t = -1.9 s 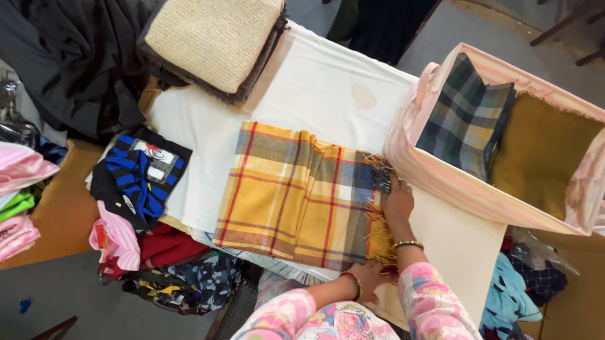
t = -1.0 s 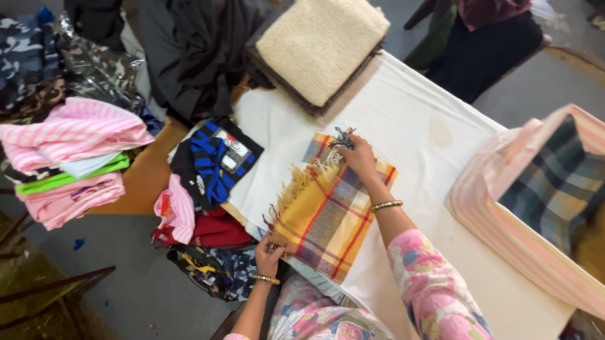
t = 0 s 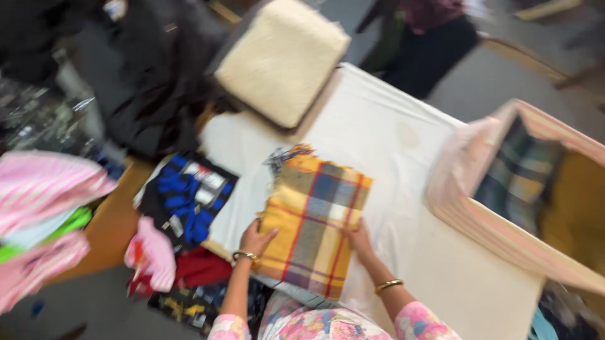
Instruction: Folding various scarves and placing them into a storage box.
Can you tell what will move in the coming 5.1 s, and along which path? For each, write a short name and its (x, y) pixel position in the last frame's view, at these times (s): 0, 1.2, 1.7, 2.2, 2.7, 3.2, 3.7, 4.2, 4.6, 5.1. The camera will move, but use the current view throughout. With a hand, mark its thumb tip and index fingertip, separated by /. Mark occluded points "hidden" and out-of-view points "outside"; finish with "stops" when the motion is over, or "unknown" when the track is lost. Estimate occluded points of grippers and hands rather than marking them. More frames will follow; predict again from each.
yellow plaid fringed scarf: (312, 224) (548, 183) (535, 180) (520, 180) (523, 184) (515, 188) (510, 191) (501, 191) (509, 191) (506, 185)
left hand: (277, 230)/(268, 221) (508, 179)/(495, 163) (467, 199)/(482, 166) (474, 217)/(471, 210) (540, 198)/(566, 176) (533, 176)/(536, 164) (513, 162)/(524, 144) (509, 157)/(514, 135) (538, 119)/(545, 111) (527, 119)/(524, 122)
right hand: (341, 227)/(348, 217) (589, 207)/outside (548, 247)/(560, 220) (511, 253)/(510, 246) (584, 187)/(581, 172) (567, 169)/(578, 150) (542, 170)/(543, 166) (539, 175)/(557, 159) (513, 162)/(518, 143) (477, 149)/(475, 138)

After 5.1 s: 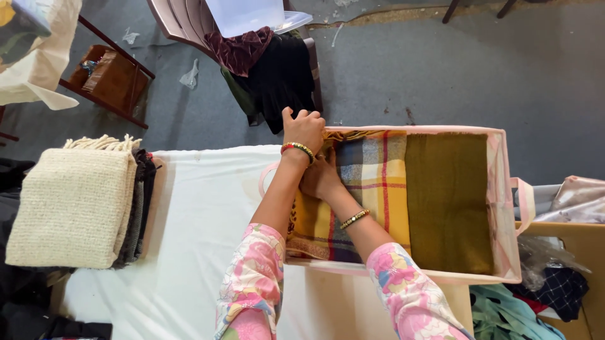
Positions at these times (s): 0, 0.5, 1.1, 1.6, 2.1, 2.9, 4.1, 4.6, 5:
yellow plaid fringed scarf: (352, 192) (351, 196) (359, 194) (359, 191) (362, 192) (354, 204) (212, 282) (229, 265) (223, 272)
left hand: (318, 126)/(320, 128) (283, 216)/(278, 196) (294, 246)/(291, 212) (298, 239)/(291, 213) (307, 238)/(303, 207) (384, 272)/(355, 229) (162, 266)/(148, 250) (232, 301)/(232, 285) (231, 308)/(202, 298)
right hand: (299, 175)/(299, 161) (368, 265)/(344, 235) (319, 249)/(309, 242) (315, 247)/(311, 237) (314, 208)/(308, 183) (382, 199)/(379, 181) (240, 269)/(240, 255) (216, 318)/(218, 289) (254, 273)/(257, 261)

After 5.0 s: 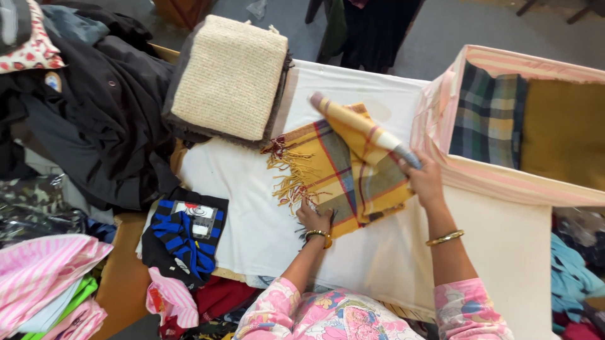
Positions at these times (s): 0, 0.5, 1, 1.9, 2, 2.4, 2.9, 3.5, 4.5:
yellow plaid fringed scarf: (345, 170) (377, 188) (355, 217) (392, 227) (381, 223) (391, 227) (389, 225) (429, 231) (394, 244)
left hand: (329, 211)/(303, 197) (285, 199)/(285, 183) (277, 244)/(257, 229) (288, 253)/(268, 253) (287, 253)/(265, 254) (283, 259)/(259, 264) (404, 280)/(379, 245) (368, 236)/(371, 215) (269, 214)/(260, 197)
right hand: (400, 164)/(401, 156) (485, 203)/(485, 202) (407, 268)/(418, 244) (558, 285)/(559, 272) (546, 290)/(545, 283) (425, 261)/(415, 246) (441, 224)/(431, 217) outside (539, 265)/(542, 271)

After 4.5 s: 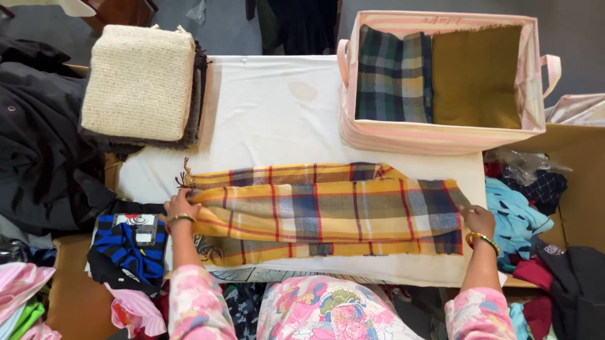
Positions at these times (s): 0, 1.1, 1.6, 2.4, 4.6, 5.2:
yellow plaid fringed scarf: (326, 212) (339, 206) (355, 209) (336, 215) (347, 150) (313, 204)
left hand: (203, 208)/(192, 193) (199, 225)/(188, 227) (219, 212)/(220, 187) (208, 229)/(196, 218) (94, 157)/(89, 146) (127, 236)/(131, 234)

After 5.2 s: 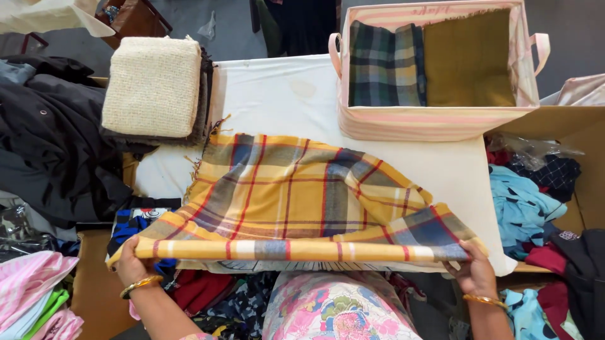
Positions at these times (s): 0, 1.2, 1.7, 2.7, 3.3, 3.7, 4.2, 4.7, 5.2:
yellow plaid fringed scarf: (307, 203) (328, 206) (323, 217) (328, 178) (325, 185) (328, 193) (335, 211) stops
left hand: (134, 237)/(138, 235) (175, 255)/(179, 253) (173, 276)/(175, 281) (213, 138)/(223, 144) (213, 197)/(196, 207) (198, 223)/(177, 222) (203, 192)/(200, 187) (207, 169)/(201, 181) (211, 171)/(205, 178)
right hand: (464, 242)/(462, 240) (525, 265)/(530, 266) (516, 292)/(522, 305) (458, 150)/(465, 145) (448, 207)/(455, 207) (474, 211)/(481, 211) (453, 183)/(457, 180) (451, 157)/(448, 165) (455, 163)/(457, 167)

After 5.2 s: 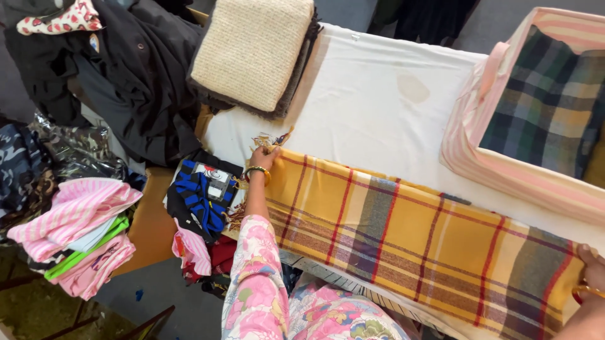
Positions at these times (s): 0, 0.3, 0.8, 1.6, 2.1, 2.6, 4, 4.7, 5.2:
yellow plaid fringed scarf: (405, 241) (405, 245) (397, 244) (397, 237) (396, 245) (384, 238) (417, 254) (397, 228) (393, 223)
left hand: (279, 149)/(271, 154) (265, 149)/(262, 150) (252, 152)/(244, 149) (260, 164)/(258, 152) (218, 215)/(215, 197) (260, 165)/(255, 163) (288, 172)/(291, 162) (253, 208)/(259, 206) (260, 215)/(263, 214)
right hand: (584, 243)/(582, 246) (597, 254)/(596, 253) outside (597, 269)/outside outside (570, 260)/(581, 264) outside outside outside

